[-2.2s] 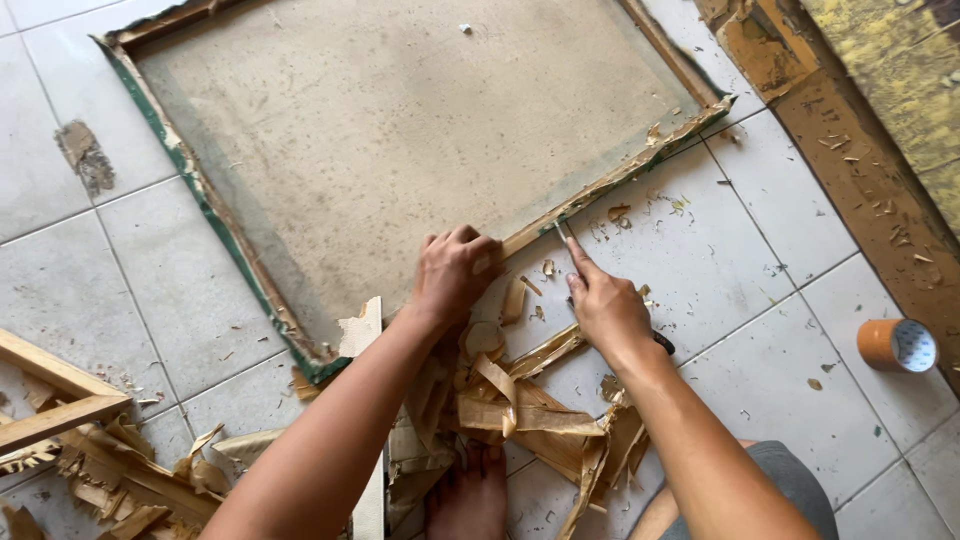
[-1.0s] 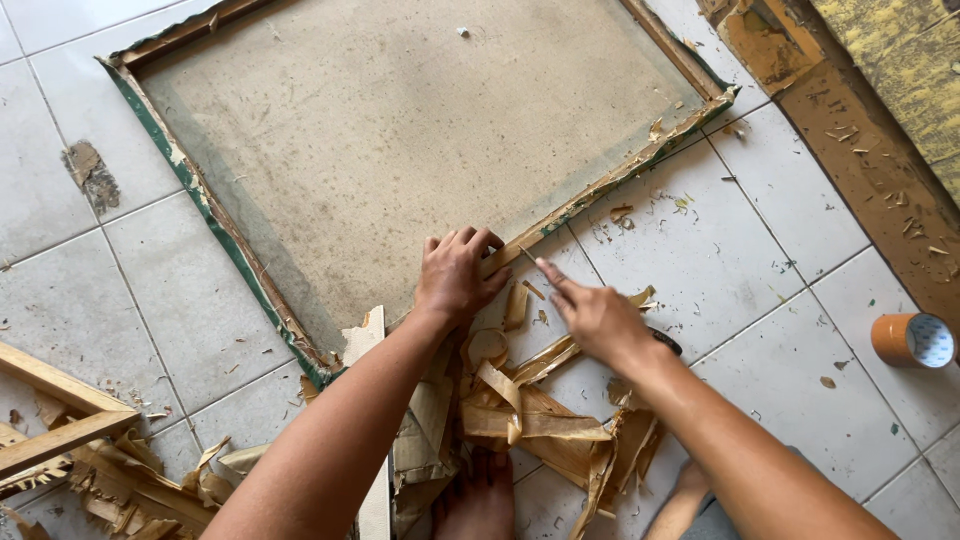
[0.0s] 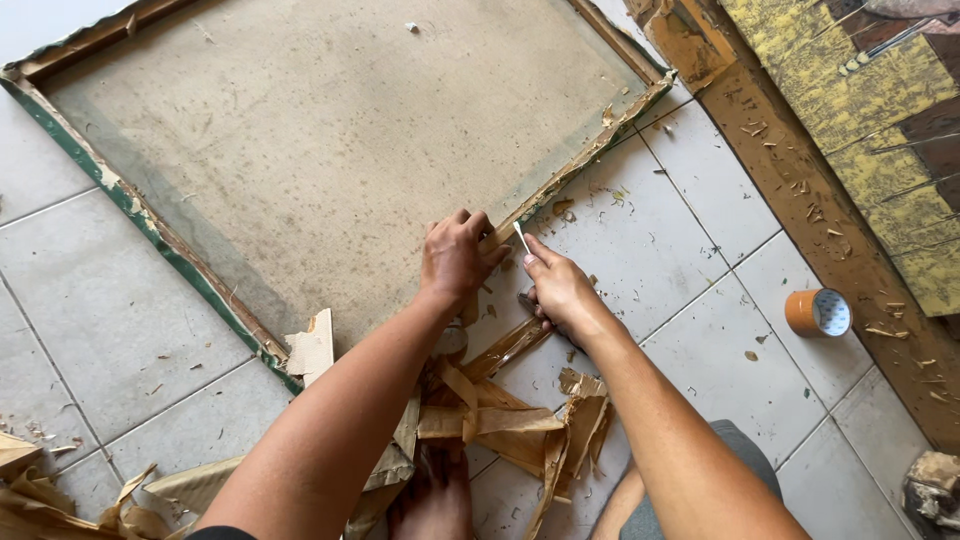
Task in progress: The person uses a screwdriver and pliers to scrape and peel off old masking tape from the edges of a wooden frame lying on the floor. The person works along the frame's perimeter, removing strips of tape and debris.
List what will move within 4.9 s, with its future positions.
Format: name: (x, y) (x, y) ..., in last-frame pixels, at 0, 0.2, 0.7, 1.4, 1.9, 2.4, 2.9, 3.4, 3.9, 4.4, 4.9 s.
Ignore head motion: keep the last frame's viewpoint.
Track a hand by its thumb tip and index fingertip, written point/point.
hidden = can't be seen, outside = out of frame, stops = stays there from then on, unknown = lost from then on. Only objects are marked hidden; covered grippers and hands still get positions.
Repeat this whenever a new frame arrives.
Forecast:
red-handled flathead screwdriver: (530, 253) (536, 251) (536, 252) (523, 251) (520, 260) (522, 253) (498, 264) (502, 272) (515, 273) (493, 279) (519, 270)
left hand: (502, 253)/(485, 238) (502, 253)/(484, 240) (503, 253)/(484, 241) (501, 251)/(483, 237) (500, 249)/(481, 236) (497, 250)/(479, 237) (467, 276)/(455, 248) (469, 275)/(452, 257) stops
right hand: (532, 259)/(529, 241) (539, 254)/(537, 238) (538, 252)/(535, 237) (520, 251)/(519, 242) (522, 240)/(530, 264) (526, 243)/(503, 217) (517, 298)/(504, 274) (518, 304)/(507, 275) (524, 290)/(513, 268) (501, 305)/(496, 286) (512, 279)/(507, 256)

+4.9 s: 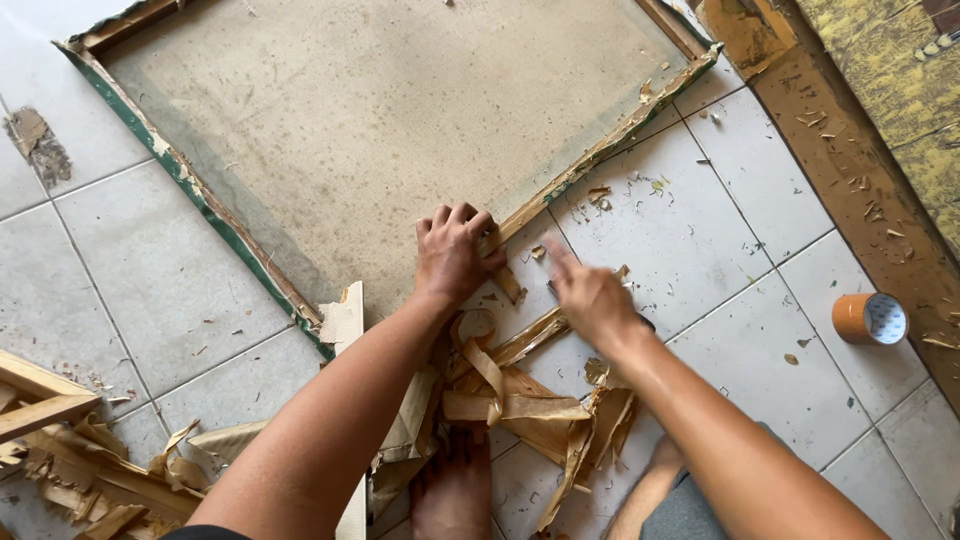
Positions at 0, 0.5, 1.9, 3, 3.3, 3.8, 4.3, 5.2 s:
red-handled flathead screwdriver: (552, 255) (547, 243) (545, 243) (547, 248) (543, 256) (537, 252) (529, 250) (540, 253)
right hand: (545, 264)/(540, 241) (551, 273)/(543, 247) (556, 263)/(553, 245) (557, 267)/(553, 246) (543, 277)/(543, 246) (541, 272)/(542, 253) (519, 259)/(527, 242) (552, 235)/(524, 230)

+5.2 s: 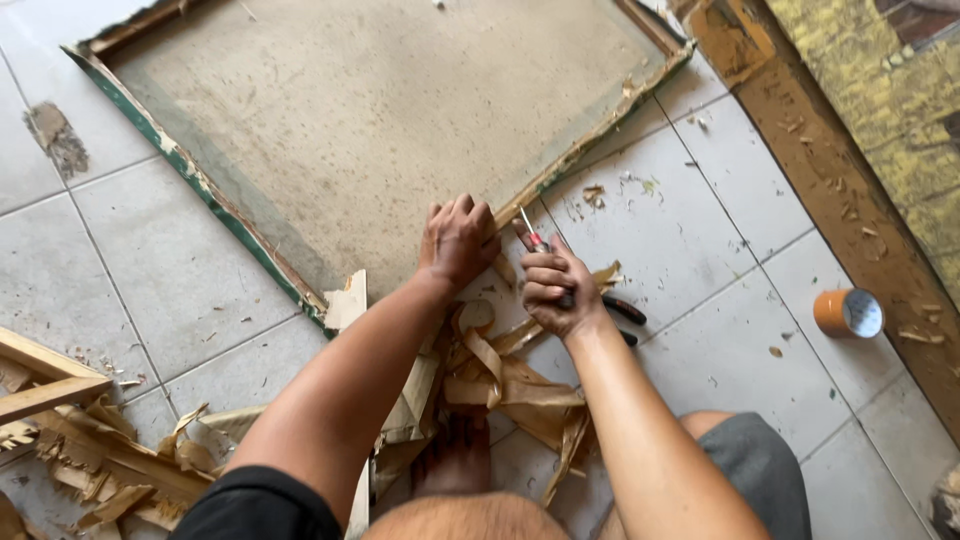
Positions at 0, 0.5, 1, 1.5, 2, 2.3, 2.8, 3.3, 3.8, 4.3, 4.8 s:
wooden canvas frame with green edges: (379, 84) (395, 75) (397, 73) (392, 69) (393, 73) (393, 73) (391, 72) (389, 72) (384, 70) stops
red-handled flathead screwdriver: (540, 247) (543, 240) (524, 239) (525, 243) (535, 239) (525, 239) (533, 234) (530, 248) (529, 236) (521, 239) (509, 237)
left hand: (498, 239)/(480, 224) (471, 260)/(466, 236) (480, 254)/(465, 237) (483, 251)/(467, 235) (482, 250)/(467, 235) (480, 252)/(467, 235) (479, 253)/(468, 233) (481, 249)/(472, 224) (491, 241)/(478, 225) stops
right hand: (551, 230)/(524, 225) (548, 261)/(548, 224) (539, 270)/(532, 237) (525, 276)/(514, 247) (538, 261)/(535, 236) (530, 273)/(522, 242) (542, 255)/(541, 230) (529, 272)/(525, 245) (537, 247)/(532, 230) (523, 242)/(525, 227) (505, 239)/(513, 229)

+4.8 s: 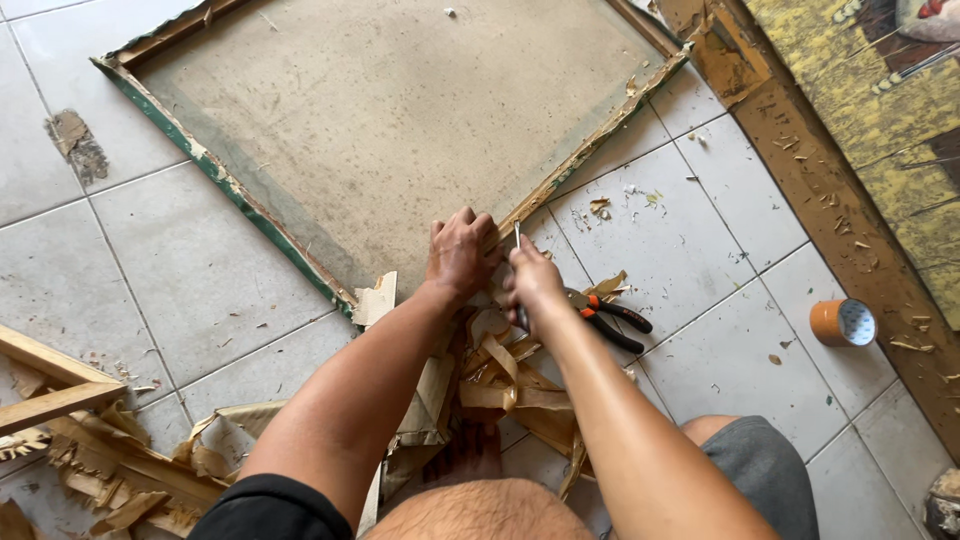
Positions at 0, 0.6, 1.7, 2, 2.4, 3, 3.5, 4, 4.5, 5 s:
wooden canvas frame with green edges: (394, 85) (398, 86) (408, 72) (412, 72) (410, 71) (412, 73) (411, 68) (406, 71) (404, 72) (395, 76)
red-handled flathead screwdriver: (519, 247) (511, 252) (523, 234) (544, 224) (513, 248) (554, 228) (560, 221) (545, 226) (524, 252) (521, 249)
left hand: (499, 251)/(484, 238) (498, 248)/(484, 234) (483, 252)/(467, 237) (481, 253)/(466, 238) (483, 254)/(466, 238) (488, 234)/(483, 236) (510, 222)/(505, 217) (488, 178)/(482, 190) (491, 254)/(475, 231) (491, 251)/(474, 242)
right hand: (516, 249)/(522, 240) (512, 247)/(514, 236) (534, 261)/(524, 238) (555, 243)/(545, 218) (528, 274)/(516, 252) (555, 245)/(549, 214) (562, 228)/(559, 209) (548, 234)/(544, 216) (535, 264)/(527, 248) (529, 255)/(519, 242)

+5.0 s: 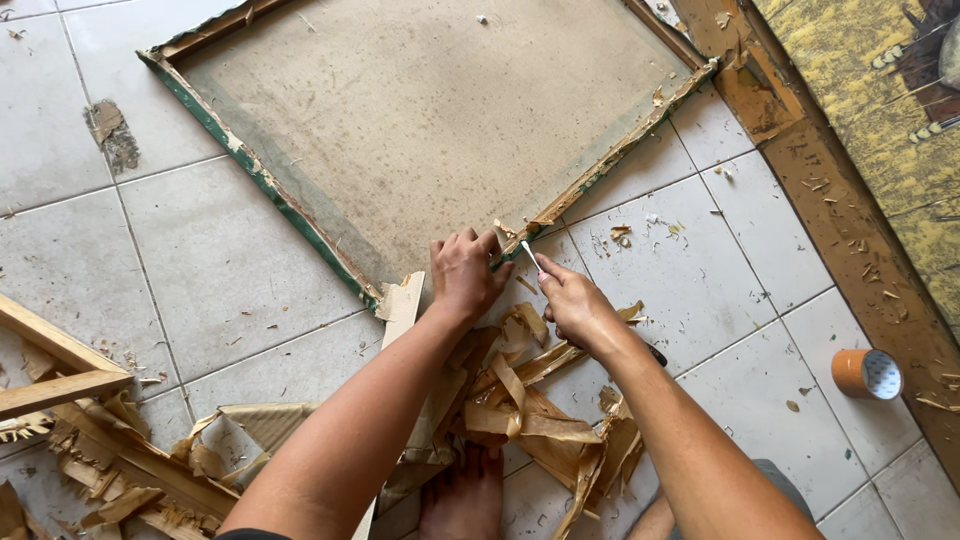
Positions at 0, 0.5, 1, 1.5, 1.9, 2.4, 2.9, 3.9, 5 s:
red-handled flathead screwdriver: (540, 270) (524, 267) (525, 269) (527, 286) (523, 274) (516, 278) (528, 280) (524, 285) (505, 290)
left hand: (510, 269)/(493, 259) (508, 269)/(491, 260) (509, 269)/(490, 260) (508, 268)/(488, 260) (509, 267)/(489, 259) (505, 268)/(488, 258) (504, 263)/(485, 254) (484, 269)/(466, 253) (482, 278)/(458, 274)
right hand: (549, 277)/(539, 263) (519, 279)/(523, 264) (515, 283)/(520, 262) (528, 271)/(529, 261) (520, 289)/(522, 263) (515, 268)/(525, 255) (528, 256)/(534, 277) (531, 300)/(516, 270) (509, 300)/(504, 276)

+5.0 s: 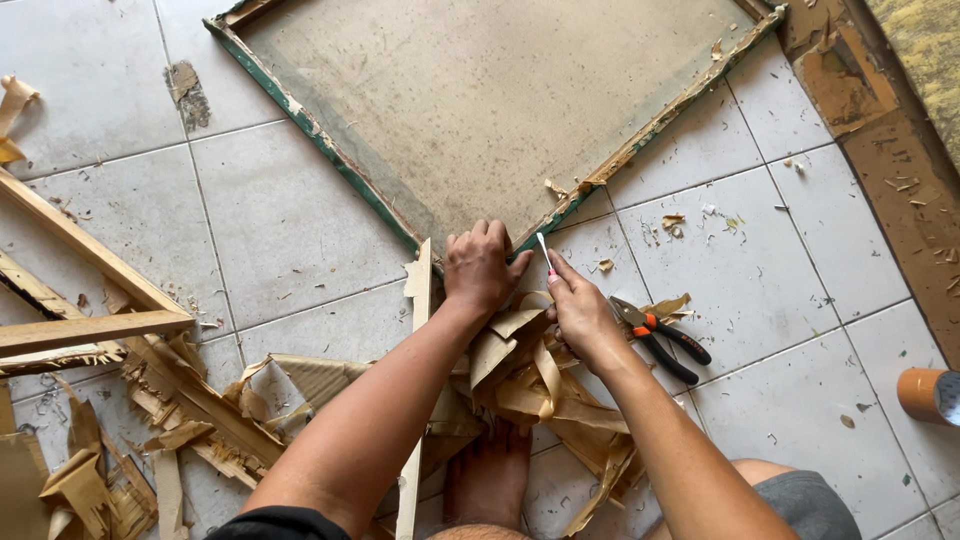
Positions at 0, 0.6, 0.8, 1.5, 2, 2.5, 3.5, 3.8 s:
wooden canvas frame with green edges: (494, 57) (490, 58) (488, 61) (466, 62) (461, 64) (471, 52) (471, 31) (464, 35)
red-handled flathead screwdriver: (550, 270) (547, 269) (548, 270) (540, 280) (536, 278) (562, 261) (562, 248) (563, 248)
left hand: (526, 257)/(502, 251) (528, 261)/(512, 242) (528, 259)/(509, 249) (523, 257)/(507, 245) (522, 254)/(505, 241) (517, 251)/(507, 235) (548, 251)/(524, 230) (548, 247)/(524, 232)
right hand: (554, 280)/(549, 256) (553, 280)/(547, 257) (555, 280)/(550, 256) (540, 260)/(544, 241) (541, 257)/(528, 241) (574, 245)/(576, 262) (568, 258)/(563, 239) (567, 256)/(564, 240)

